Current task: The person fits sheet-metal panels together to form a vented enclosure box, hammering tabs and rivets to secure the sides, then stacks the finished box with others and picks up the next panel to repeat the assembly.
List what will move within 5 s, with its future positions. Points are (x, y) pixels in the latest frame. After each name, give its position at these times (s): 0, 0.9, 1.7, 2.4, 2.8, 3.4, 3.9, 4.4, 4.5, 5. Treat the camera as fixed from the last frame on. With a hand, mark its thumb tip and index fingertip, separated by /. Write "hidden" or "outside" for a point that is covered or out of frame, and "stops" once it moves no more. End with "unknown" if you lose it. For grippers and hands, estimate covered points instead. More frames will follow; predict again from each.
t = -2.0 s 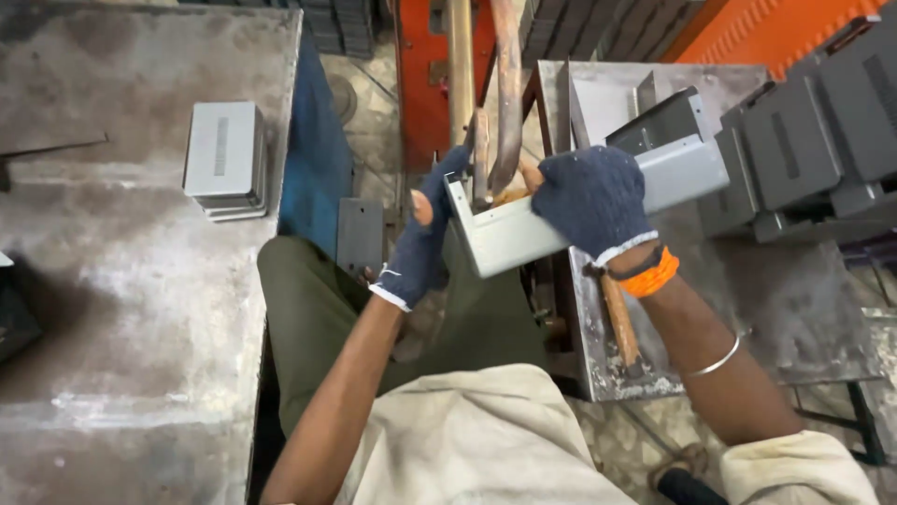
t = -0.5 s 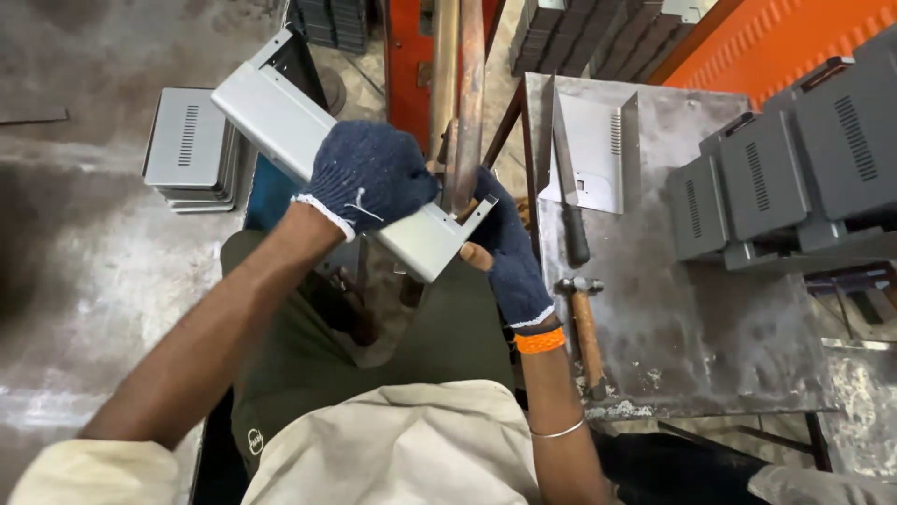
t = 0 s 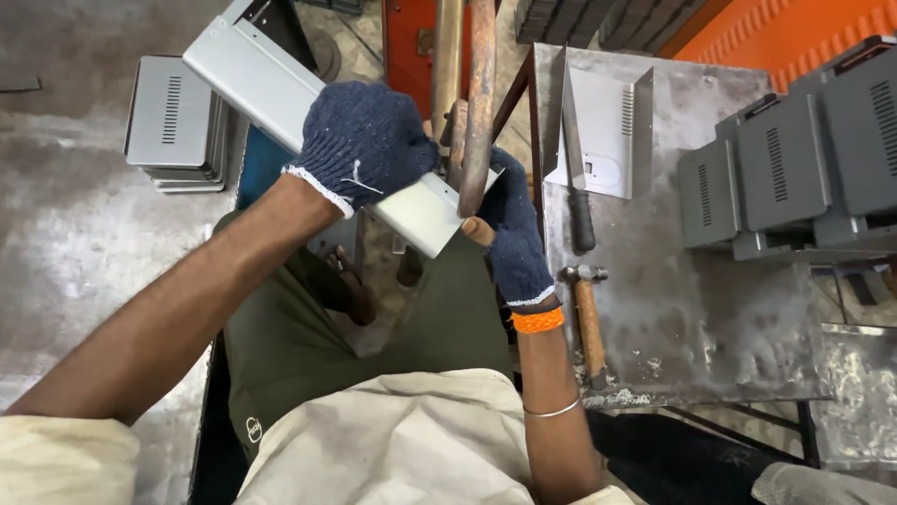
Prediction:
grey vented enclosure box: (336, 140) (341, 140) (353, 138) (321, 225) (333, 271) (351, 273) (380, 292) (605, 430) (834, 457) outside
wooden-handled ball-peen hammer: (587, 320) (587, 320) (587, 320) (587, 320) (561, 337) (521, 391) (571, 296) (585, 334) stops
left hand: (422, 141)/(405, 132) (433, 153)/(408, 147) (431, 138)/(414, 128) (409, 209)/(380, 229) (395, 227)/(381, 263) (409, 234)/(402, 265) (443, 260)/(429, 295) outside/(669, 495) outside unknown
right hand: (457, 222)/(481, 151) (464, 208)/(484, 152) (488, 185)/(483, 163) (538, 254)/(569, 244) (566, 307)/(559, 301) (514, 337)/(500, 373) (569, 310)/(576, 280) (765, 341)/(739, 383) outside outside

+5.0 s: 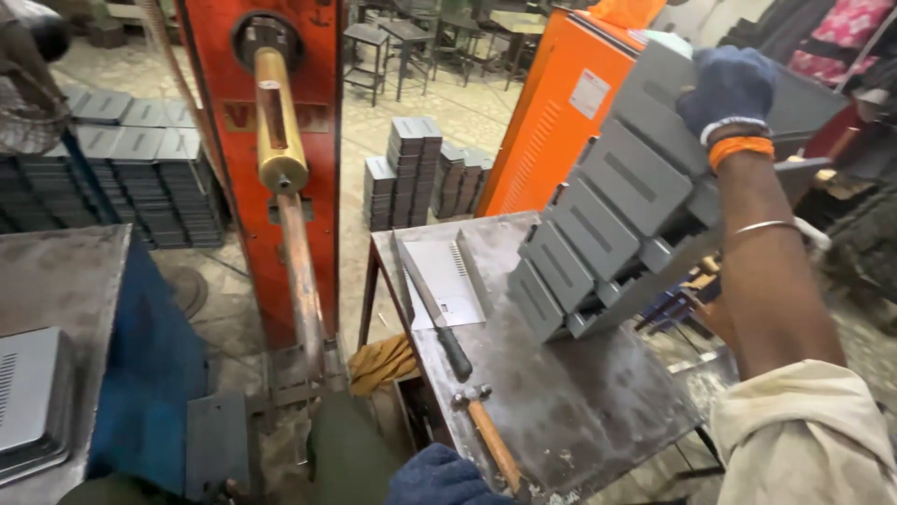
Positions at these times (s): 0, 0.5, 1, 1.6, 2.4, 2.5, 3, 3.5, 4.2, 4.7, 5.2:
grey vented enclosure box: (708, 105) (630, 135) hidden hidden hidden hidden hidden hidden hidden hidden hidden
black-handled flat file: (432, 309) (432, 309) (436, 298) (318, 405) (309, 384) (304, 362) (312, 428) (314, 409) (425, 381) (437, 302) (431, 285)

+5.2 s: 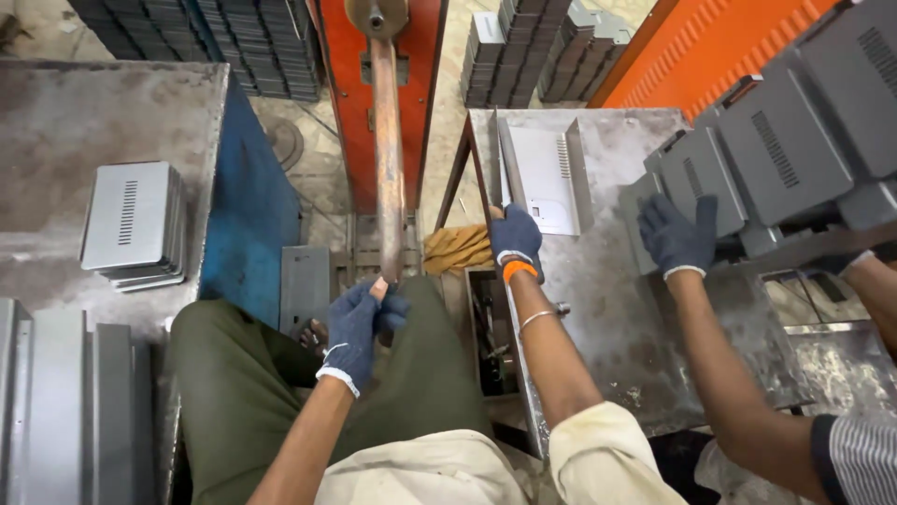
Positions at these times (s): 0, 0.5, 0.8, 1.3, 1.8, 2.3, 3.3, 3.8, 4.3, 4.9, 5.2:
black-handled flat file: (510, 171) (511, 212) stops
folded grey chassis panel with holes: outside outside outside outside outside (254, 269) (452, 158) (508, 225) (470, 257) (460, 245) (445, 214)
small vented end panel: (128, 213) (128, 213) (128, 213) (128, 213) (121, 216) (114, 218) (149, 343) (291, 303) (363, 307) (360, 284) (341, 264)
left hand: (379, 281)/(385, 293) (219, 301)/(223, 285) outside outside outside (143, 210)/(129, 206) (152, 346)/(208, 320) (308, 308)/(341, 304) (345, 302)/(365, 304) (354, 292)/(361, 276) (419, 356)/(336, 255)
right hand: (491, 208)/(505, 212) (472, 223)/(481, 216) (297, 347)/(299, 342) (211, 355)/(212, 348) (145, 321)/(139, 274) (294, 326)/(318, 278) (402, 332)/(458, 305) (505, 291)/(508, 279) (438, 354)/(439, 331) (448, 334)/(447, 313) (435, 287)/(432, 265)

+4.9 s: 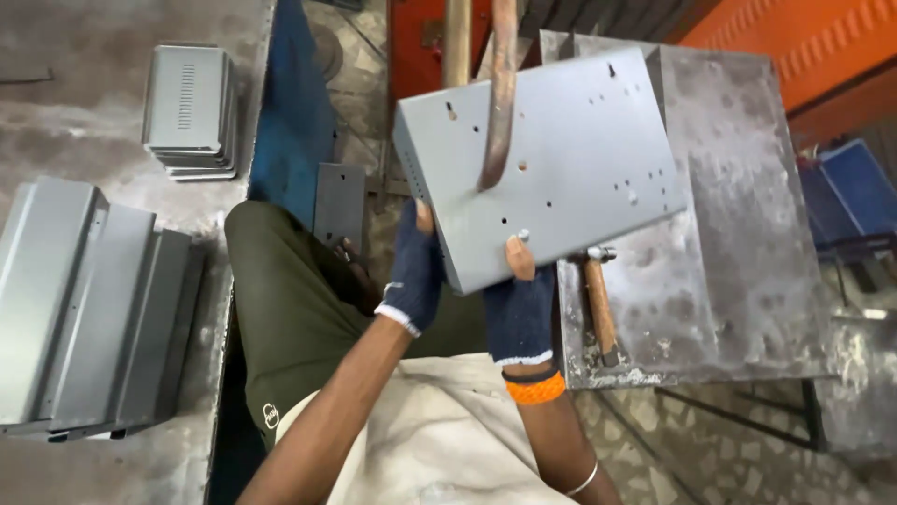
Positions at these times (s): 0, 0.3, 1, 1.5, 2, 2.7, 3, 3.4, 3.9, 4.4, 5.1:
folded grey chassis panel with holes: (544, 166) (538, 128) (551, 96) (559, 93) (551, 116) (566, 119) (567, 115) (561, 121) (563, 104) (541, 98) (477, 78)
small vented end panel: (425, 196) (417, 168) (430, 135) (434, 137) (464, 224) (515, 231) (519, 231) (518, 237) (545, 225) (514, 224) (441, 203)
left hand: (421, 201)/(423, 190) (487, 271)/(414, 158) (473, 224)/(406, 120) (476, 227)/(414, 121) (403, 155)/(381, 109) (456, 158)/(478, 145) (457, 161)/(475, 146) (455, 166)/(473, 153) (480, 194)/(489, 153) (449, 198)/(414, 145) (376, 173)/(360, 137)
right hand: (514, 256)/(511, 237) (510, 206)/(506, 185) (523, 160)/(526, 156) (527, 159)/(528, 156) (558, 200)/(568, 179) (608, 193)/(609, 177) (608, 190)/(610, 176) (602, 194)/(605, 179) (628, 166)/(625, 149) (603, 163)/(601, 148) (527, 146)/(529, 125)

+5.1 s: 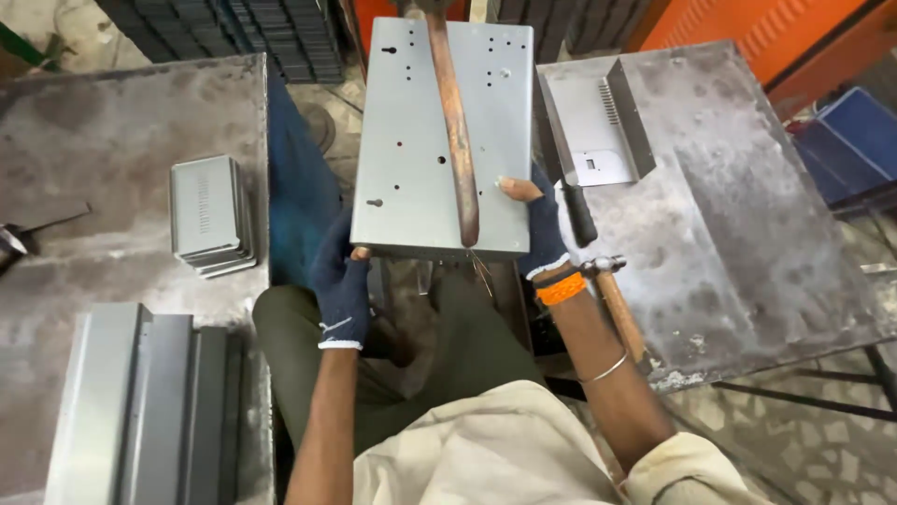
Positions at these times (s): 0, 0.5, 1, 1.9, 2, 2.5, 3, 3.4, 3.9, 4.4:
folded grey chassis panel with holes: (444, 136) (456, 126) (487, 245) (555, 184) (555, 185) (549, 190) (532, 180) (537, 198) hidden hidden
small vented end panel: (437, 252) (441, 238) (483, 284) (446, 229) (447, 229) (448, 245) (434, 236) (434, 255) (468, 295) (548, 267)
left hand: (369, 238)/(349, 209) (374, 224)/(354, 201) (440, 209)/(406, 188) (469, 243)/(435, 182) (469, 244)/(435, 183) (465, 253)/(431, 194) (447, 224)/(415, 180) (366, 213)/(427, 196) (356, 284)/(385, 275) (445, 275)/(450, 300)
right hand: (503, 186)/(503, 166) (530, 190)/(522, 171) (516, 202)/(530, 182) (507, 171)/(523, 168) (508, 170)/(524, 167) (507, 179)/(520, 178) (492, 161)/(499, 158) (486, 173)/(511, 191) (579, 263)/(581, 283) (620, 303)/(631, 308)

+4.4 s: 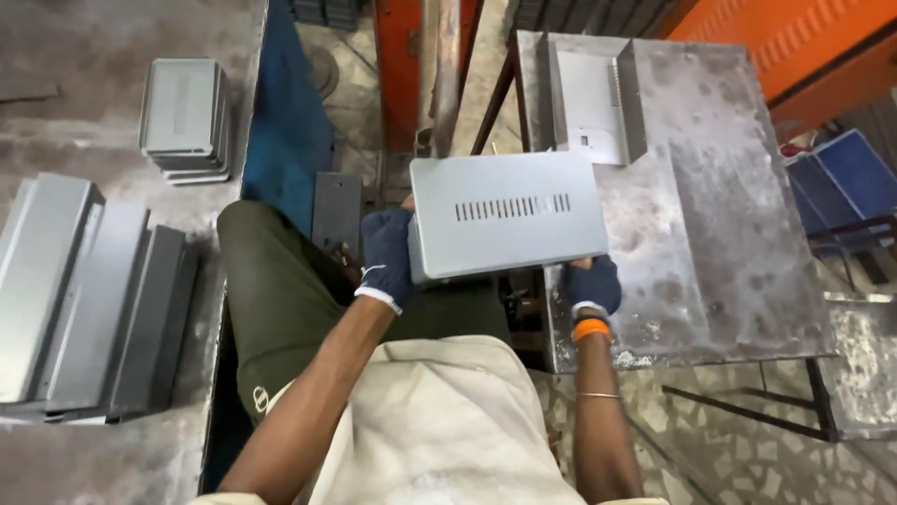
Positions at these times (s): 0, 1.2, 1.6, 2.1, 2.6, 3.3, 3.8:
wooden-handled ball-peen hammer: hidden (552, 279) (588, 263) stops
folded grey chassis panel with holes: hidden (393, 247) (354, 179) (322, 95) (328, 99) (335, 82) (352, 104)
small vented end panel: (509, 210) (507, 220) (469, 207) (447, 161) (451, 166) (458, 152) (463, 172)
left hand: (405, 208)/(408, 233) (403, 202)/(407, 240) (410, 152)/(394, 178) (397, 86)/(381, 88) (405, 86)/(387, 85) (420, 104)/(403, 98) (425, 100)/(410, 92)
right hand: (576, 263)/(586, 269) (539, 285)/(562, 277) (526, 204)/(541, 176) (435, 158)/(454, 102) (448, 168)/(463, 112) (464, 127)/(473, 94) (476, 145)/(482, 125)

